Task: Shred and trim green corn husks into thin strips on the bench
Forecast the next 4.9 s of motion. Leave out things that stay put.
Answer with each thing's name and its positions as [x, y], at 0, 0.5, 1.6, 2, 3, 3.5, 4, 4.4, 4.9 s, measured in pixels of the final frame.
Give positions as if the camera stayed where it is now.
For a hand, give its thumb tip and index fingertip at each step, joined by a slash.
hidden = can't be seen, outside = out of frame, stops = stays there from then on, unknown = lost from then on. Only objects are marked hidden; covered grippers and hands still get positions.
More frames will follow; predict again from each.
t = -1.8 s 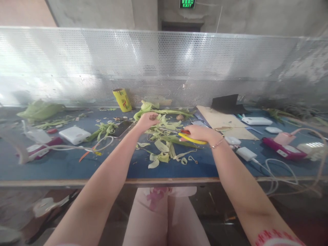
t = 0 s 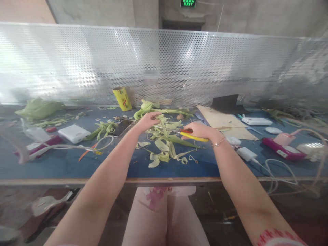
left hand: [161, 122]/[162, 113] [163, 122]/[162, 118] [171, 123]/[169, 123] [167, 121]/[164, 120] [133, 123]/[133, 119] [148, 115]/[148, 111] [139, 107]/[141, 103] [144, 102]/[145, 96] [143, 106]/[138, 101]
right hand: [181, 138]/[189, 137] [190, 128]/[195, 130] [169, 132]/[169, 129] [167, 133]/[169, 133] [178, 136]/[176, 136] [178, 114]/[176, 112] [176, 114]/[176, 114] [172, 112]/[171, 106] [178, 106]/[176, 109]

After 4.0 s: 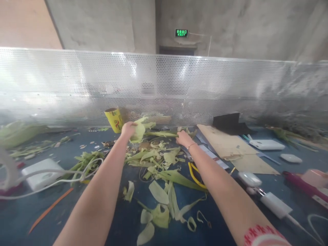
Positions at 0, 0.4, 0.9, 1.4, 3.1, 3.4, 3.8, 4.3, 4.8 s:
ear of corn in green husk: [140, 130] [148, 129] [142, 131] [138, 132] [141, 132] [144, 132] [147, 131] [159, 124] [163, 131]
long narrow green husk with stalk: [165, 135] [167, 133] [167, 133] [169, 130] [177, 123] [178, 129] [181, 139] stops
left hand: [134, 132]/[138, 126] [140, 127]/[142, 120] [139, 130]/[135, 124] unknown
right hand: [177, 138]/[177, 137] [173, 137]/[172, 130] [179, 130]/[178, 134] [171, 119]/[170, 122] [180, 129]/[178, 130] [179, 133]/[179, 130] [168, 131]/[167, 126] [163, 130]/[163, 125] [167, 132]/[165, 129]

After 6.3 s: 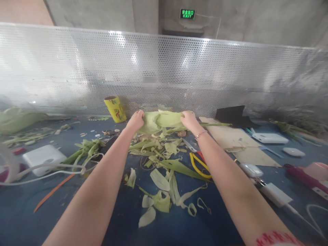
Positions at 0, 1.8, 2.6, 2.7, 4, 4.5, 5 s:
ear of corn in green husk: [152, 122] [148, 122] [169, 114] [167, 113] [156, 104] [150, 105] [126, 115]
broad pale green husk leaf: [171, 119] [190, 111] [164, 97] [156, 94] [169, 142] [173, 114] [203, 103]
left hand: [139, 121]/[145, 118] [147, 101]/[160, 104] [170, 119]/[171, 109] [170, 115]/[168, 110] unknown
right hand: [183, 118]/[181, 120] [166, 114]/[162, 106] [172, 114]/[169, 113] [171, 116]/[167, 118] [165, 112]/[161, 115] [179, 97]/[176, 99] [201, 85]/[199, 84]

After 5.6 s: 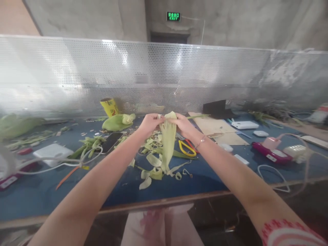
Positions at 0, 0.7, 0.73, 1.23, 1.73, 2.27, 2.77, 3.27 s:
yellow and red handled scissors: [187, 148] [187, 148] [187, 148] [187, 148] [187, 147] [187, 133] [176, 130] hidden
broad pale green husk leaf: [169, 139] [159, 148] [159, 148] [159, 145] [153, 143] [149, 143] [150, 144] [160, 150]
left hand: [169, 118]/[165, 121] [163, 136]/[161, 136] [163, 136]/[160, 136] [158, 131]/[156, 135] [157, 134]/[155, 134] [152, 134]/[150, 131] [155, 131]/[153, 133] [165, 134]/[165, 133]
right hand: [168, 120]/[167, 118] [170, 131]/[170, 129] [170, 131]/[170, 129] [170, 132]/[168, 130] [188, 147]/[188, 146] [183, 138]/[185, 141] [168, 130]/[174, 129] unknown

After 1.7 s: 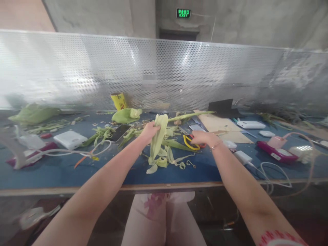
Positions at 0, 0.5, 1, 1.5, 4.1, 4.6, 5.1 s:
yellow and red handled scissors: [190, 141] [191, 128] [181, 123] hidden hidden [183, 137] [181, 138]
broad pale green husk leaf: [158, 135] [154, 135] [155, 136] [165, 141] [150, 137] [149, 136] [152, 141]
left hand: [163, 127]/[161, 127] [158, 127]/[156, 124] [161, 124]/[159, 126] [171, 127]/[170, 126] [158, 124]/[154, 122] [157, 125]/[155, 124] [162, 132]/[159, 127]
right hand: [191, 142]/[191, 141] [187, 133]/[189, 136] [173, 123]/[179, 123] unknown

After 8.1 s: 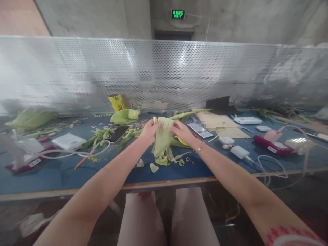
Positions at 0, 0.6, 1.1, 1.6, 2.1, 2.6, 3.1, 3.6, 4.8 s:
broad pale green husk leaf: [163, 136] [170, 135] [171, 135] [169, 137] [171, 136] [170, 137] [165, 138] [166, 135] [171, 134]
left hand: [164, 121]/[160, 122] [166, 126]/[163, 125] [170, 127]/[167, 128] [166, 124]/[163, 128] [167, 126]/[167, 126] [164, 120]/[165, 124] [160, 117]/[160, 123] [160, 114]/[159, 117] [166, 124]/[162, 123]
right hand: [170, 126]/[170, 127] [173, 125]/[173, 124] [167, 130]/[166, 124] [168, 132]/[166, 131] [170, 124]/[170, 120] [167, 120]/[167, 121] [163, 123]/[161, 126] [164, 125]/[165, 124] [172, 119]/[172, 120]

